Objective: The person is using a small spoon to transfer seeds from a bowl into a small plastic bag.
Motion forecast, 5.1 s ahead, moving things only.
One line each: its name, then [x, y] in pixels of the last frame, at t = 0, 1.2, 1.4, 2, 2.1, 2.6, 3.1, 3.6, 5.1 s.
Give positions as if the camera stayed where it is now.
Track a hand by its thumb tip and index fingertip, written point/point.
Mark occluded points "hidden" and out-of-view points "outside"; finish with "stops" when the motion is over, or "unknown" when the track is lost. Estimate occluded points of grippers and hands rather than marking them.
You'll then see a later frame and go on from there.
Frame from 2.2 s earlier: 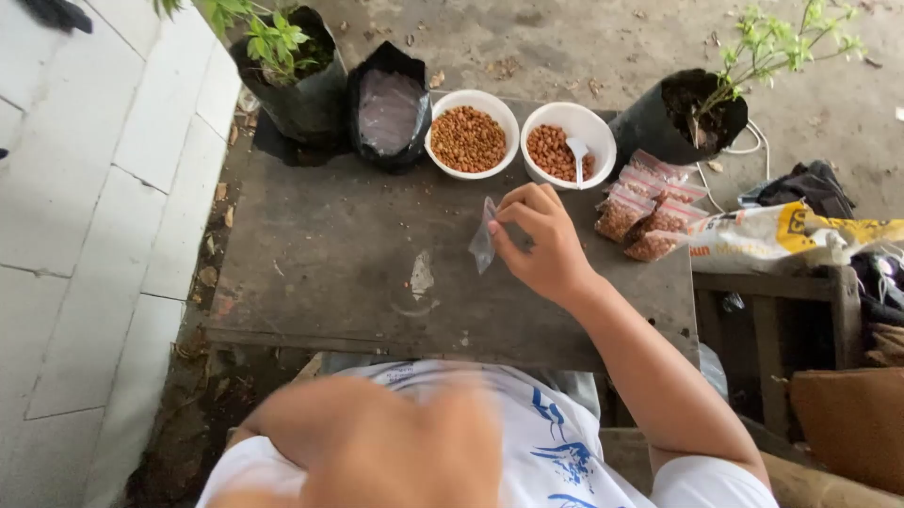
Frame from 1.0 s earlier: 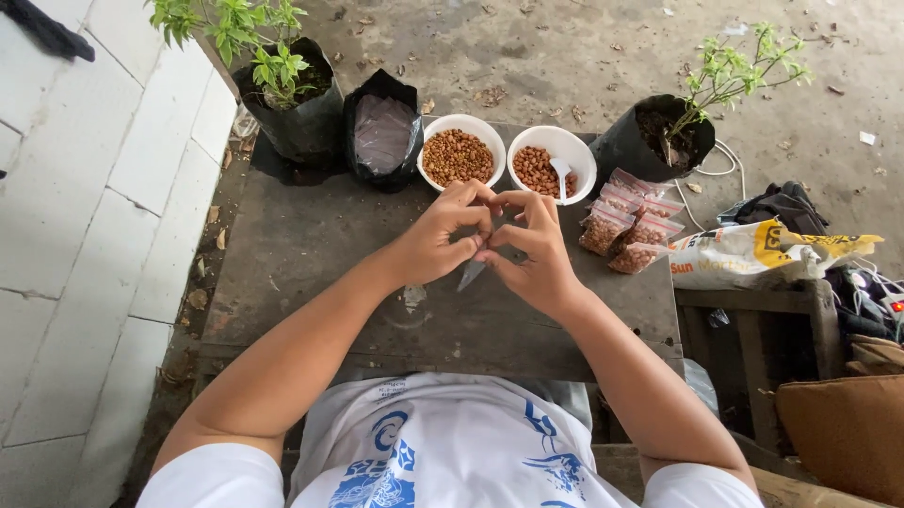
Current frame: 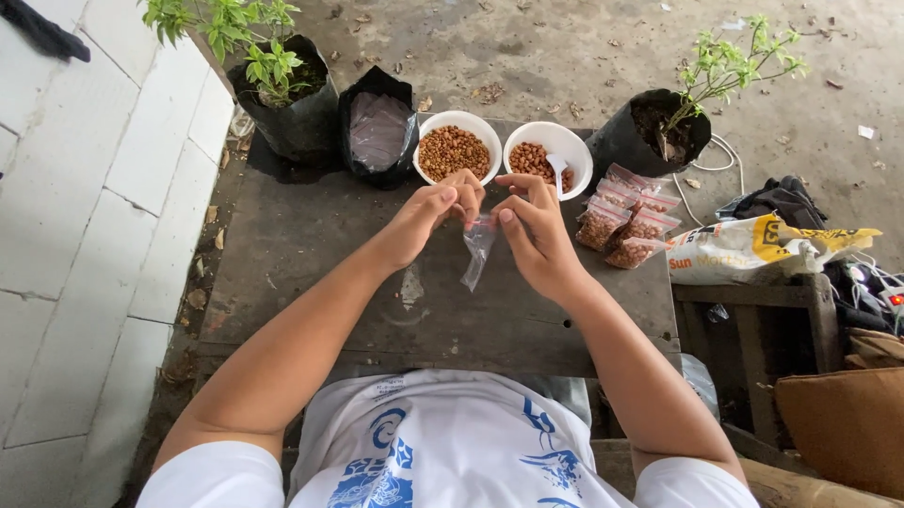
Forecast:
small clear zip bag: [477, 250] [481, 227] [481, 226] [440, 180] [452, 188] [452, 219] [470, 225] [454, 208] [448, 212]
white plastic spoon: [558, 169] [558, 169] [558, 169] [557, 170] [557, 170] [556, 166] [539, 168] [486, 188] [509, 163]
white bowl of small golden-brown seeds: [456, 151] [456, 151] [456, 151] [456, 151] [456, 151] [456, 151] [459, 163] [464, 175] [464, 175]
left hand: [455, 190]/[468, 232] [477, 235]/[498, 217] [477, 231]/[495, 217] [443, 171]/[460, 174] [453, 190]/[463, 189] [468, 231]/[463, 229] [477, 229]/[475, 231] [457, 217]/[465, 213] [453, 180]/[479, 212]
right hand: [505, 210]/[495, 228] [499, 232]/[489, 230] [492, 232]/[490, 215] [561, 223]/[548, 192] [566, 216]/[552, 191] [563, 178]/[550, 174] [562, 175]/[554, 170] [502, 188]/[496, 184] [537, 151]/[536, 154]

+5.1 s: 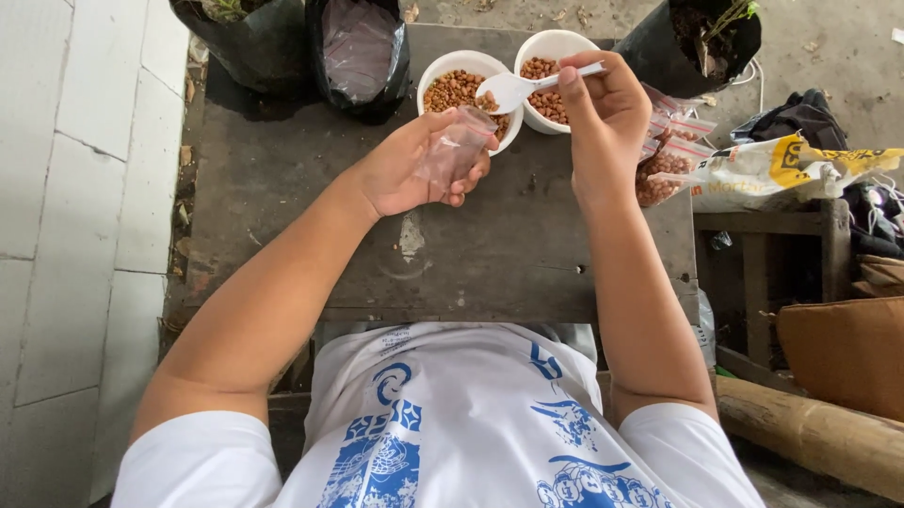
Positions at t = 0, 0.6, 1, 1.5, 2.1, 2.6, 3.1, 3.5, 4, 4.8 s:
small clear zip bag: [453, 151] [448, 150] [449, 144] [418, 105] [428, 114] [452, 138] [450, 143] [445, 120] [430, 108] [446, 131]
white plastic spoon: [527, 86] [491, 113] [496, 107] [491, 97] [518, 87] [517, 86] [491, 109] [526, 74] [482, 117] [520, 79]
left hand: [459, 111]/[490, 150] [459, 112]/[493, 142] [455, 97]/[484, 147] [410, 72]/[447, 96] [421, 76]/[458, 101] [457, 99]/[485, 136] [452, 99]/[485, 135] [446, 92]/[474, 127] [420, 73]/[460, 106] [444, 95]/[479, 131]
right hand: [565, 70]/[561, 72] [513, 102]/[506, 89] [521, 98]/[517, 85] [501, 104]/[494, 110] [537, 78]/[533, 77] [550, 79]/[546, 74] [516, 104]/[507, 92] [560, 75]/[552, 66] [488, 118]/[482, 113] [550, 71]/[544, 69]

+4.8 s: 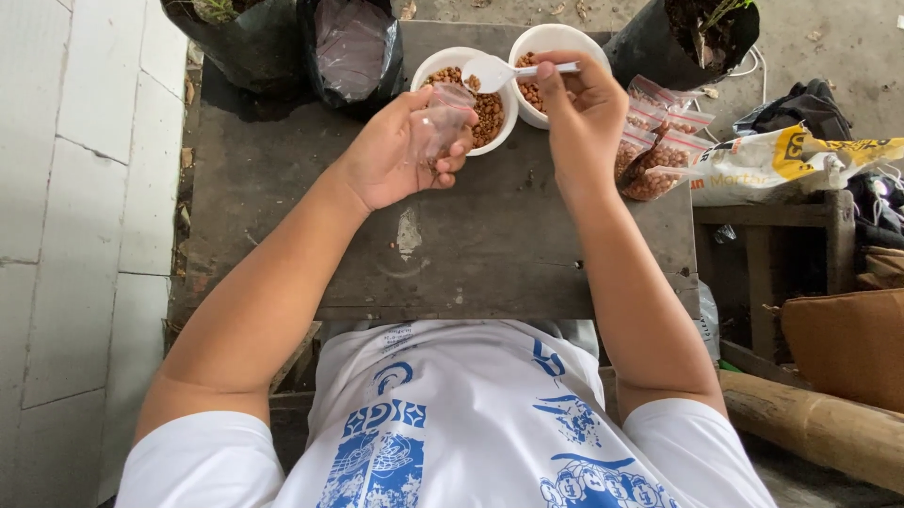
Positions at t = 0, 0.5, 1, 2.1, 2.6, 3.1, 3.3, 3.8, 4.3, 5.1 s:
small clear zip bag: [438, 127] [440, 144] [436, 132] [422, 116] [437, 128] [440, 143] [441, 140] [440, 140] [421, 110] [426, 112]
white plastic spoon: [511, 72] [493, 89] [477, 98] [503, 90] [514, 75] [498, 92] [488, 101] [479, 102] [514, 81] [509, 83]
left hand: [435, 90]/[471, 126] [441, 91]/[477, 131] [436, 89]/[475, 127] [417, 75]/[458, 110] [437, 91]/[472, 127] [443, 94]/[479, 135] [443, 93]/[480, 133] [441, 92]/[478, 127] [418, 76]/[457, 107] [420, 78]/[459, 109]
right hand: [541, 63]/[534, 62] [525, 79]/[516, 73] [505, 94]/[495, 80] [514, 82]/[508, 76] [541, 63]/[533, 61] [526, 76]/[516, 72] [512, 82]/[504, 81] [508, 91]/[495, 77] [530, 76]/[520, 73] [524, 76]/[518, 73]

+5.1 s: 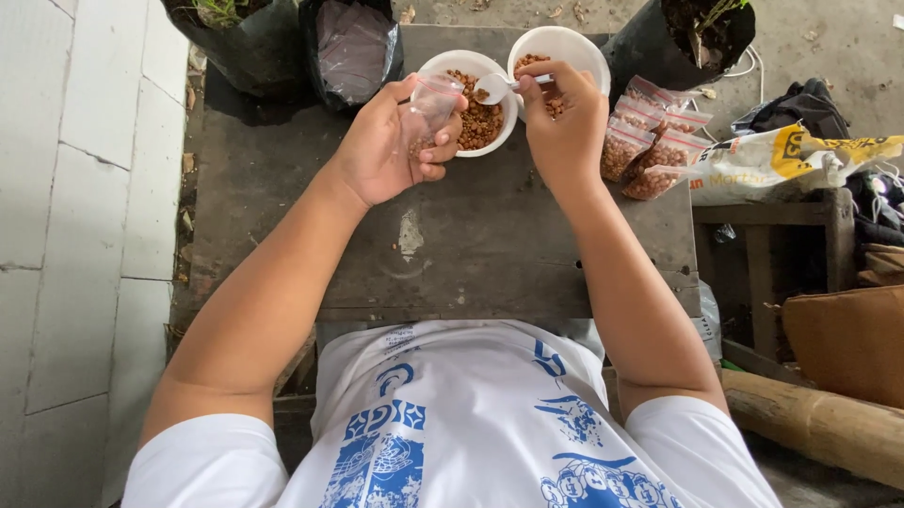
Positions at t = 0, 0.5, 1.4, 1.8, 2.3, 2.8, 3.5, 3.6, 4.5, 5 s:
small clear zip bag: [428, 114] [439, 136] [427, 120] [424, 118] [428, 122] [438, 143] [436, 136] [435, 135] [411, 108] [408, 103]
white plastic spoon: [510, 85] [510, 79] [512, 75] [488, 102] [509, 85] [500, 89] [480, 101] [479, 100] [512, 78] [502, 95]
left hand: [422, 80]/[461, 111] [438, 94]/[477, 131] [423, 84]/[464, 125] [417, 80]/[461, 121] [422, 82]/[460, 123] [441, 95]/[475, 137] [437, 94]/[472, 128] [436, 94]/[471, 127] [410, 74]/[441, 102] [405, 71]/[437, 98]
right hand: [525, 77]/[518, 75] [539, 71]/[532, 66] [535, 74]/[529, 68] [494, 98]/[485, 98] [528, 77]/[520, 74] [530, 78]/[520, 74] [509, 91]/[492, 83] [505, 96]/[492, 77] [529, 79]/[517, 70] [518, 87]/[510, 81]

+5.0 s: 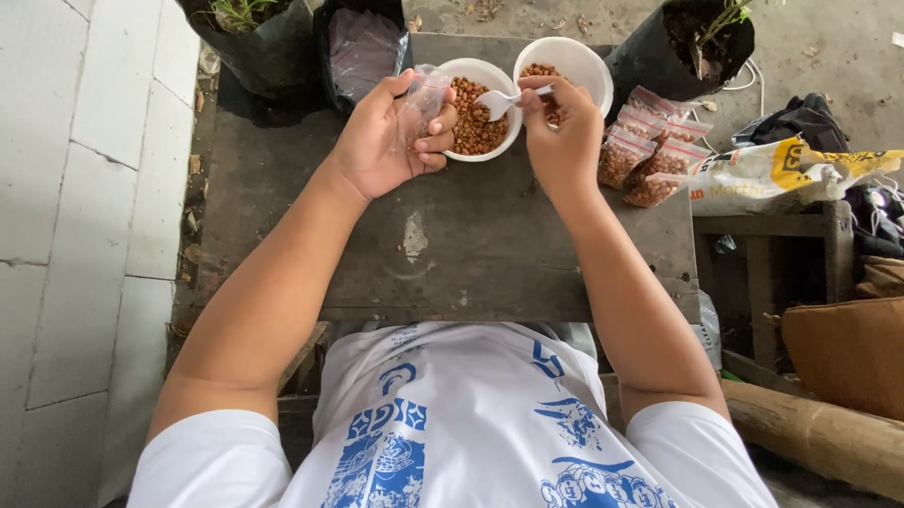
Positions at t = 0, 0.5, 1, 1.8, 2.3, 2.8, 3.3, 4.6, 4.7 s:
small clear zip bag: [420, 106] [428, 116] [446, 146] [448, 140] [422, 123] [419, 106] [429, 119] stops
white plastic spoon: [510, 100] [521, 91] [510, 94] [494, 103] [530, 84] [499, 109] [520, 89] [535, 82] [517, 89]
left hand: [417, 75]/[448, 101] [428, 84]/[459, 114] [458, 99]/[482, 139] [450, 99]/[482, 135] [415, 94]/[446, 120] [408, 75]/[449, 94] [426, 87]/[456, 116] [440, 91]/[465, 128] [431, 84]/[462, 122]
right hand: [526, 93]/[518, 87] [542, 79]/[533, 75] [538, 81]/[526, 77] [520, 94]/[507, 77] [554, 80]/[541, 70] [506, 105]/[497, 100] [543, 80]/[532, 77] [559, 75]/[546, 73] [539, 88]/[530, 80]

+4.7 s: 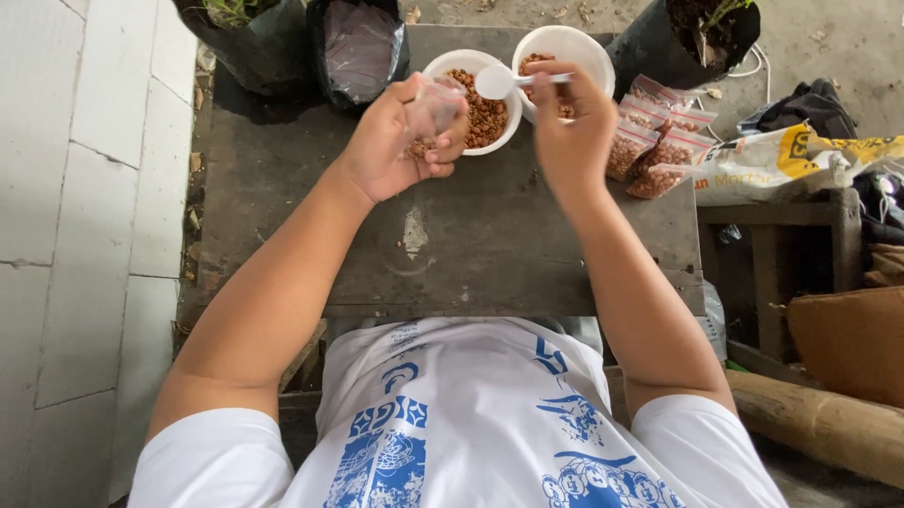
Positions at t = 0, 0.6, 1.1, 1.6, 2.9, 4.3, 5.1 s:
small clear zip bag: [429, 117] [423, 112] [433, 121] [448, 140] [431, 117] [421, 108] [439, 122]
white plastic spoon: [516, 80] [502, 95] [511, 82] [491, 102] [511, 88] [493, 113] [523, 74]
left hand: [427, 77]/[460, 116] [413, 77]/[451, 111] [430, 87]/[463, 123] [449, 98]/[479, 139] [430, 80]/[461, 118] [418, 74]/[448, 106] [436, 86]/[468, 128]
right hand: [538, 79]/[529, 71] [519, 86]/[510, 83] [535, 72]/[524, 69] [517, 90]/[499, 80] [532, 76]/[523, 74] [501, 105]/[491, 102] [551, 62]/[537, 60]

